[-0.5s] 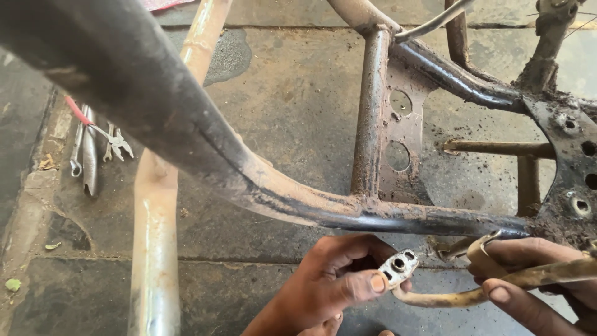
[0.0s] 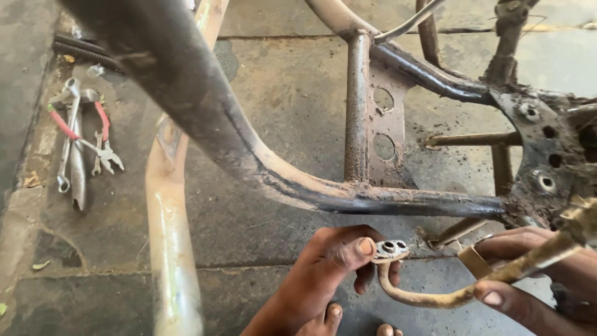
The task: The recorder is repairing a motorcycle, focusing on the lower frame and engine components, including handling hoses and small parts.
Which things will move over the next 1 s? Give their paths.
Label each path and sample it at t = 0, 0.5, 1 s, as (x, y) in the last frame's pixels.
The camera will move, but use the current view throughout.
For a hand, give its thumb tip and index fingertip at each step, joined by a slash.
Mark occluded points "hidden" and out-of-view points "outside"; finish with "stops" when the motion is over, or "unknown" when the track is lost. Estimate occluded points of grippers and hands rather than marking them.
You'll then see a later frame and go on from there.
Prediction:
bent metal pipe with flange and hose: (476, 290) (487, 268) (511, 267)
left hand: (368, 240)/(392, 269) (376, 237)/(409, 247) (407, 240)/(420, 266)
right hand: (481, 283)/(484, 252) (495, 273)/(484, 244) (499, 256)/(491, 246)

